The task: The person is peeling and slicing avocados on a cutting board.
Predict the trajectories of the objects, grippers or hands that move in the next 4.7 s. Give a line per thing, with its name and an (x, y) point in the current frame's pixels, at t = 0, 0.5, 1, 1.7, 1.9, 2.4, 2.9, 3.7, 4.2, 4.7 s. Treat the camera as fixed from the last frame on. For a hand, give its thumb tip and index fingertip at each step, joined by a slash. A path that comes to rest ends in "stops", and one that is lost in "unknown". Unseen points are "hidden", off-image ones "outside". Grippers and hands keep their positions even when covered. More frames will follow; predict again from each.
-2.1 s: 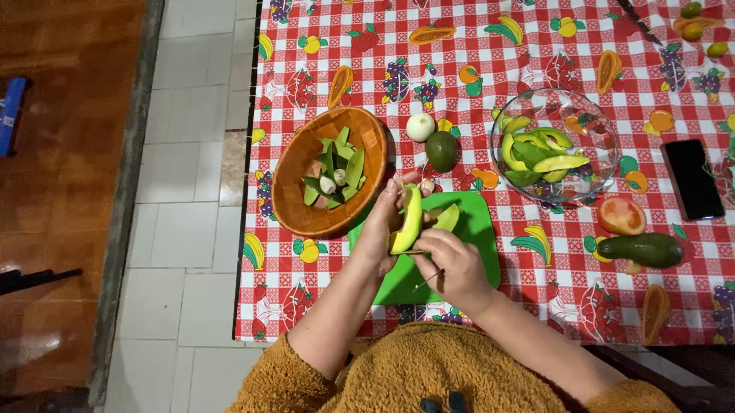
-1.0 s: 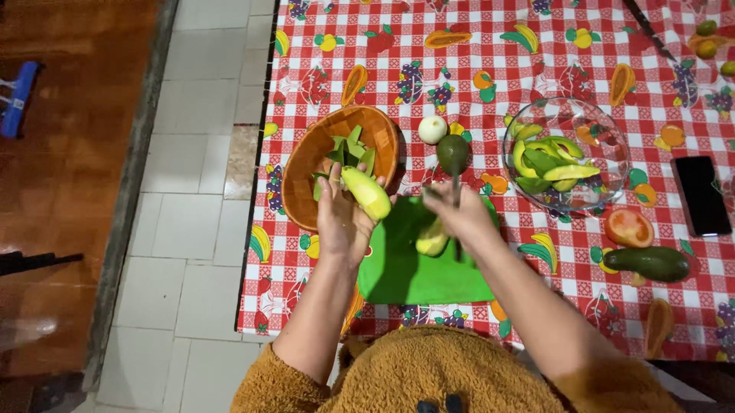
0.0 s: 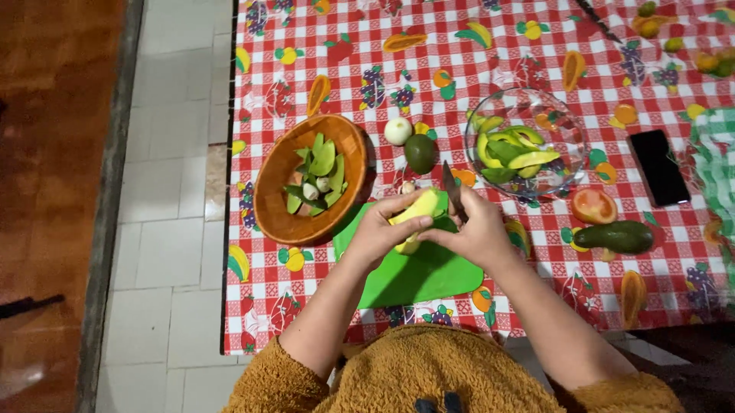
small black-handled knife: (452, 193) (460, 189) (499, 196) (552, 185) (555, 187) (545, 207) (459, 187) (448, 199) (433, 216) (426, 197)
avocado wedge: (416, 211) (451, 205) (510, 155) (538, 130) (533, 146) (539, 154) stops
avocado wedge: (408, 244) (408, 244) (408, 244) (418, 218) (424, 211) (424, 216) (429, 211) (423, 222) (416, 229) (419, 214)
left hand: (427, 222)/(427, 193) (463, 224)/(460, 186) (494, 140)/(503, 132) (423, 205)/(406, 185) (433, 231)/(410, 196) (423, 237)/(406, 210) (436, 237)/(421, 197) (428, 247)/(414, 210) (418, 255)/(414, 223) (428, 240)/(422, 213)
right hand: (422, 235)/(447, 209) (433, 234)/(453, 192) (485, 193)/(486, 180) (548, 122)/(551, 153) (561, 122)/(557, 157) (574, 147)/(549, 182) (441, 229)/(468, 191) (428, 240)/(450, 204) (436, 241)/(455, 213) (424, 239)/(442, 215)

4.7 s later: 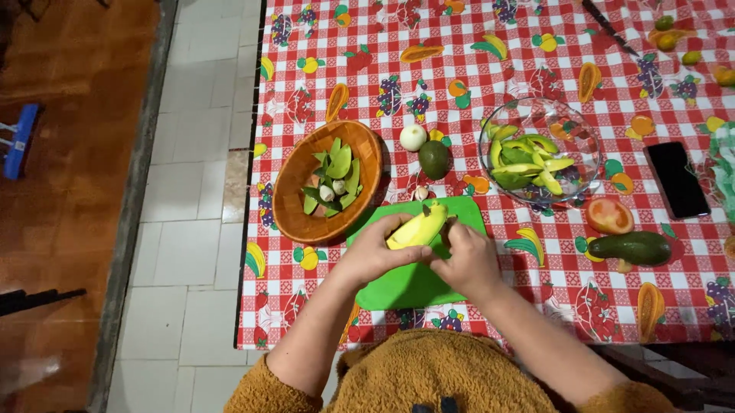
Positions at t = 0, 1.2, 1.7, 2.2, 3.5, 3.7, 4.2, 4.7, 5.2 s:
small black-handled knife: (427, 211) hidden (409, 267) (468, 243) (455, 215) (462, 215) (440, 220) (390, 196) (409, 203)
avocado wedge: (418, 228) (408, 217) (383, 205) (423, 238) (421, 239) (420, 240) (396, 232) (353, 230) (379, 216)
avocado slice: hidden hidden hidden hidden hidden hidden (413, 243) (396, 264) (396, 264)
left hand: (426, 255)/(422, 228) (398, 214)/(418, 212) (383, 201)/(385, 198) (421, 248)/(409, 241) (421, 259)/(420, 234) (422, 262)/(421, 233) (405, 249)/(395, 223) (366, 244)/(358, 227) (390, 235)/(382, 218)
right hand: (424, 253)/(443, 230) (402, 258)/(413, 262) (411, 274)/(433, 286) (450, 237)/(461, 250) (438, 235)/(444, 228) (444, 229)/(447, 225) (434, 234)/(439, 235) (374, 220)/(375, 195) (389, 221)/(398, 208)

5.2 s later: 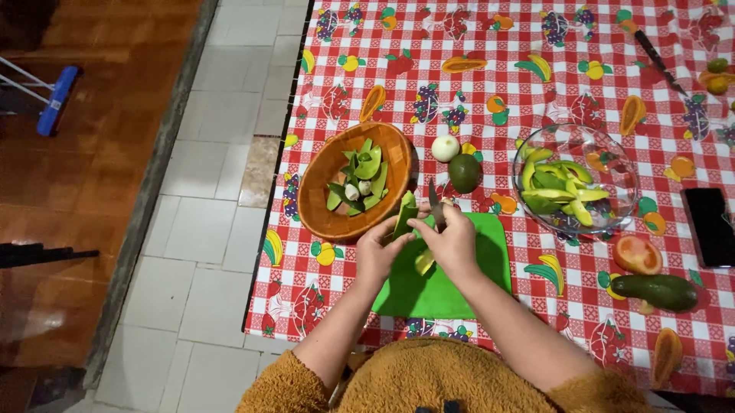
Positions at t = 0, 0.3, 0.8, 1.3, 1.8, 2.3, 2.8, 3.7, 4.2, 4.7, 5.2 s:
small black-handled knife: (435, 206) (433, 208) (416, 225) (414, 222) (395, 228) (428, 220) (418, 199) (412, 180) (445, 240) (551, 225) (490, 235)
avocado wedge: (404, 216) (410, 220) (404, 226) (402, 232) (382, 228) (358, 207) (381, 217) (335, 219) (423, 207) (564, 186) (564, 193)
avocado slice: (425, 263) (425, 263) (425, 263) (425, 263) (425, 263) (425, 263) (425, 263) (425, 263) (425, 263) (441, 242) (432, 248)
left hand: (411, 235)/(405, 217) (413, 242)/(404, 217) (409, 249)/(402, 221) (390, 225)/(405, 232) (381, 219)/(391, 212) (370, 219)/(366, 202) (386, 233)/(381, 213) (348, 227)/(337, 211) (418, 221)/(400, 205) (435, 272)/(423, 236) (413, 255)/(411, 243)
right hand: (413, 222)/(423, 210) (410, 233)/(427, 224) (402, 251)/(412, 242) (402, 254)/(424, 244) (396, 264)/(412, 252) (424, 242)/(434, 240) (389, 231)/(395, 199) (399, 202)/(406, 193) (423, 211)/(425, 207) (552, 188)/(551, 190) (488, 211)/(480, 223)

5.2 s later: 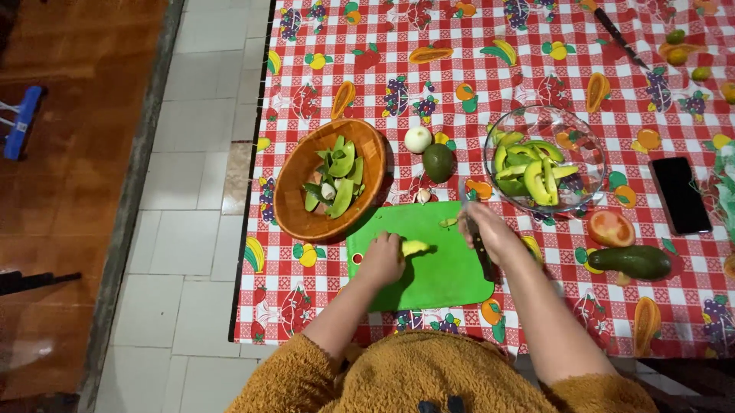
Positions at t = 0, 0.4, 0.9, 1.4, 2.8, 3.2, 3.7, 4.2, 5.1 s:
small black-handled knife: (471, 227) (424, 221) (407, 217) (377, 181) (362, 215) (363, 226) (365, 245) (376, 266) (395, 174)
avocado slice: (413, 247) (411, 232) (397, 230) (342, 224) (355, 228) (355, 224) (358, 219) (351, 218) (325, 213)
left hand: (399, 253)/(396, 242) (407, 242)/(406, 220) (403, 245)/(398, 229) (343, 217)/(362, 216) (352, 219)/(367, 231) (353, 215)/(368, 228) (359, 217)/(373, 227) (348, 210)/(369, 210) (301, 201)/(336, 192)
right hand: (467, 204)/(461, 217) (415, 251)/(437, 234) (409, 236)/(427, 226) (381, 196)/(389, 201) (370, 229)/(366, 204) (372, 242)/(365, 220) (375, 246)/(373, 237) (370, 256)/(360, 246) (372, 186)/(380, 154)

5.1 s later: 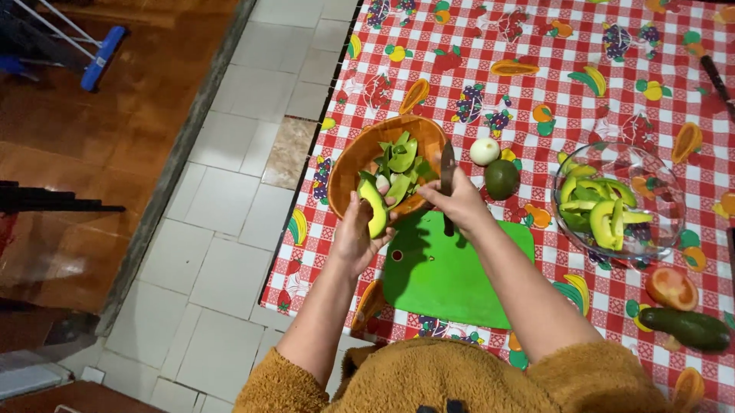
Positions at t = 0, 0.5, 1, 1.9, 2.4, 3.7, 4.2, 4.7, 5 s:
small black-handled knife: (447, 184) (457, 235) (588, 237) (498, 156) (491, 241) (475, 223) (472, 240) (468, 259) (465, 271)
avocado slice: (373, 208) (440, 213) (584, 201) (596, 214) stops
round dark green avocado: (502, 179) (502, 179) (502, 179) (496, 159) (460, 198) (455, 239) (455, 229) (452, 231) (458, 229)
left hand: (351, 191)/(385, 190) (421, 212)/(429, 197) (448, 212)/(458, 206) (440, 213)/(444, 208) (433, 196)/(441, 188) (452, 263)/(459, 222) (451, 242)/(454, 206) (446, 239)/(460, 206) (452, 242)/(456, 198)
right hand: (422, 191)/(435, 161) (435, 220)/(435, 214) (604, 202)/(590, 202) (474, 173)/(513, 148) (470, 177)/(450, 192) (444, 275)/(487, 233) (442, 261)/(477, 226) (437, 278)/(460, 231) (439, 262)/(454, 230)

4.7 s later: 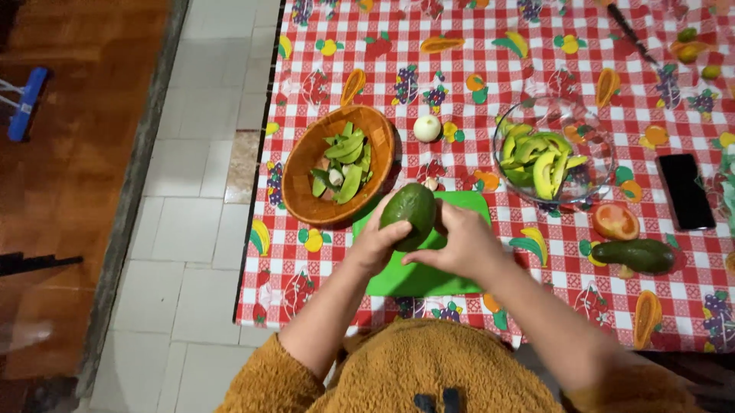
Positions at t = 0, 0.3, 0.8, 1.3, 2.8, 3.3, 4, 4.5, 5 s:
small black-handled knife: (431, 241) (430, 253) (467, 241) (503, 229) (421, 224) (415, 227) (436, 207) (444, 201) (461, 243)
round dark green avocado: (408, 216) (411, 212) (405, 222) (398, 225) (390, 223) (389, 221) (377, 192) (422, 208) (443, 215)
left hand: (406, 225)/(416, 191) (410, 227)/(410, 184) (398, 251)/(400, 193) (401, 228)/(404, 207) (402, 238)/(394, 205) (386, 223)/(392, 200) (341, 196)/(370, 172) (410, 214)/(407, 193) (366, 203)/(395, 199)
right hand: (404, 264)/(420, 215) (403, 249)/(413, 215) (419, 246)/(432, 230) (418, 252)/(448, 226) (404, 253)/(432, 227) (395, 256)/(422, 231) (402, 231)/(432, 206) (415, 226)/(430, 189) (450, 221)/(447, 198)

